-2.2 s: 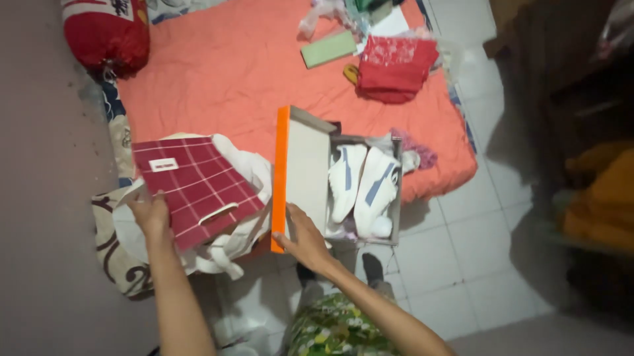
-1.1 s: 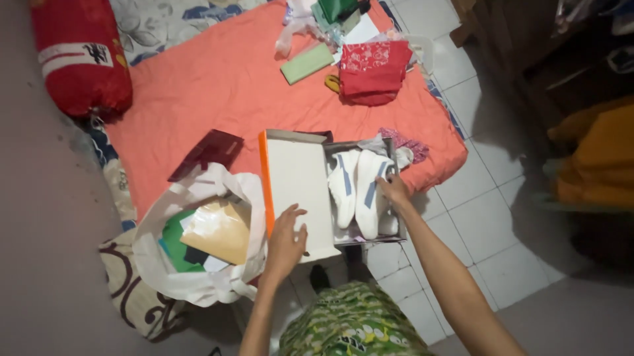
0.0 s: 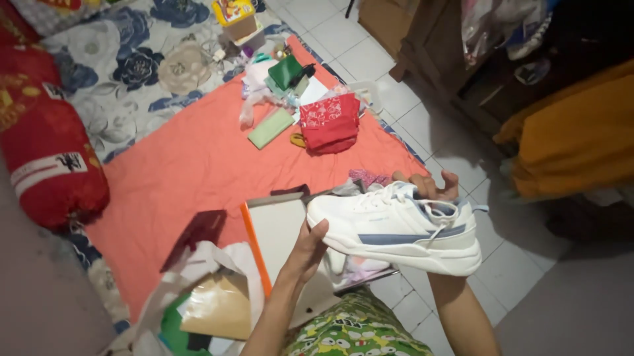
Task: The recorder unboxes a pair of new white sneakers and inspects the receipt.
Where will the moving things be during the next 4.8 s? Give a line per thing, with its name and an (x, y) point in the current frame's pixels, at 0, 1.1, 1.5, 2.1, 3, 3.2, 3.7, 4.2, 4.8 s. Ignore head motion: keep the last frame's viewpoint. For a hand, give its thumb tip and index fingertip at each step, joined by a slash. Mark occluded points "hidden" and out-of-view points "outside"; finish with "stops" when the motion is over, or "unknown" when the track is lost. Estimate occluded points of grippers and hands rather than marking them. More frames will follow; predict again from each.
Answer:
white sneaker with blue stripe: (396, 230) (324, 246) (343, 256) (358, 251) (404, 254) (418, 254) (418, 254) (414, 252) (393, 254)
white tissue wrapping paper: (347, 188) (347, 188) (347, 188) (347, 188) (347, 188) (347, 188) (358, 183) (365, 161) (354, 174)
left hand: (325, 222)/(332, 199) (269, 206)/(300, 181) (302, 210)/(329, 188) (325, 199)/(333, 189) (328, 233)/(309, 214) (339, 238)/(335, 214) (350, 248)/(359, 240) (325, 229)/(342, 215) (319, 240)/(327, 220)
right hand: (437, 185)/(437, 199) (416, 284)/(377, 238) (372, 291)/(362, 267) (388, 271)/(377, 261) (418, 276)/(419, 262) (430, 276)/(432, 265) (431, 278)/(432, 266) (425, 272)/(427, 261) (406, 272)/(407, 260)

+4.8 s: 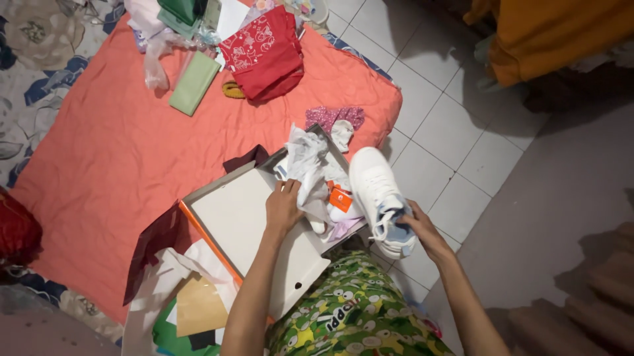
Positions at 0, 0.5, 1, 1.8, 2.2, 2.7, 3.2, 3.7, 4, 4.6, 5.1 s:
white sneaker with blue stripe: (381, 202) (340, 173) (350, 181) (353, 197) stops
white tissue wrapping paper: (309, 166) (290, 168) (293, 167) (276, 187) stops
pink paper receipt: (342, 228) (342, 228) (338, 225) (332, 219) (318, 186) (319, 200) (312, 222) (312, 244) (314, 248) (327, 260) (333, 272)
left hand: (298, 209)/(299, 185) (295, 211)/(294, 186) (302, 203)/(307, 187) (300, 229)/(297, 226) (286, 200)/(298, 196) (276, 215)/(284, 194) (259, 235)/(264, 216) (260, 248)/(263, 221) (260, 254)/(265, 220) (261, 263)/(260, 237) (265, 273)/(261, 246)
right hand: (399, 220)/(398, 202) (339, 201)/(356, 173) (344, 226)/(341, 216) (347, 221)/(344, 213) (312, 244)/(313, 223) (361, 180)/(345, 177) (373, 205)/(354, 191) (397, 229)/(346, 202) (389, 216)/(364, 200) (390, 203)/(417, 179) (404, 209)/(451, 185)

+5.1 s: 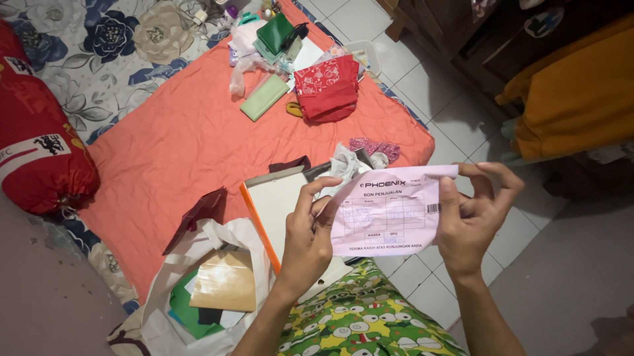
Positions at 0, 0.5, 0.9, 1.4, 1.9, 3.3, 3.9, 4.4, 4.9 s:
pink paper receipt: (388, 211) (396, 212) (390, 212) (381, 216) (375, 213) (334, 163) (357, 179) (359, 188) (358, 189)
left hand: (337, 204)/(339, 183) (328, 217)/(334, 179) (335, 202)/(332, 178) (329, 204)/(326, 184) (327, 205)/(324, 185) (347, 184)/(349, 167) (339, 205)/(343, 192) (328, 202)/(336, 210) (310, 199)/(330, 185)
right hand: (445, 182)/(484, 165) (454, 184)/(494, 169) (452, 185)/(486, 176) (445, 188)/(475, 174) (423, 189)/(449, 166) (370, 163)/(365, 155) (404, 175)/(391, 179) (407, 183)/(395, 189) (410, 184)/(395, 189)

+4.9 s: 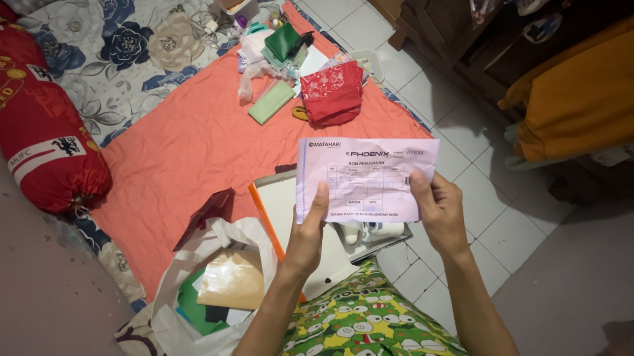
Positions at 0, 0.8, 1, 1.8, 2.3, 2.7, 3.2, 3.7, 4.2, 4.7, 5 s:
pink paper receipt: (366, 180) (368, 183) (368, 182) (369, 183) (367, 185) (365, 187) (360, 189) (356, 187) (357, 187) (358, 187) (379, 163)
left hand: (320, 188)/(338, 177) (324, 191)/(342, 183) (324, 192)/(343, 185) (328, 196)/(335, 203) (334, 198)/(341, 214) (340, 201)/(347, 202) (338, 201)/(346, 200) (335, 201)/(343, 195) (335, 200)/(342, 205) (338, 202)/(344, 202) (324, 185)/(296, 151)
right hand: (416, 175)/(401, 181) (423, 175)/(406, 186) (423, 175)/(405, 182) (420, 176)/(404, 185) (417, 180)/(401, 184) (425, 179)/(398, 183) (423, 179)/(395, 182) (425, 179)/(397, 184) (401, 186)/(393, 178) (401, 186)/(393, 178) (417, 170)/(410, 165)

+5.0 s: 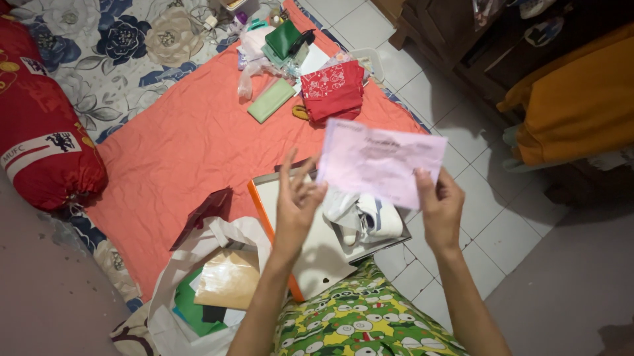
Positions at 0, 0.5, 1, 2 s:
white tissue wrapping paper: (342, 206) (342, 206) (342, 206) (348, 169)
pink paper receipt: (381, 164) (338, 184) (320, 191) (320, 190)
left hand: (327, 186)/(298, 151) (319, 205)/(308, 188) (332, 218)/(330, 198) (346, 230)/(330, 193)
right hand: (420, 172)/(413, 166) (354, 197)/(347, 184) (329, 219)/(328, 213) (334, 197)/(348, 174)

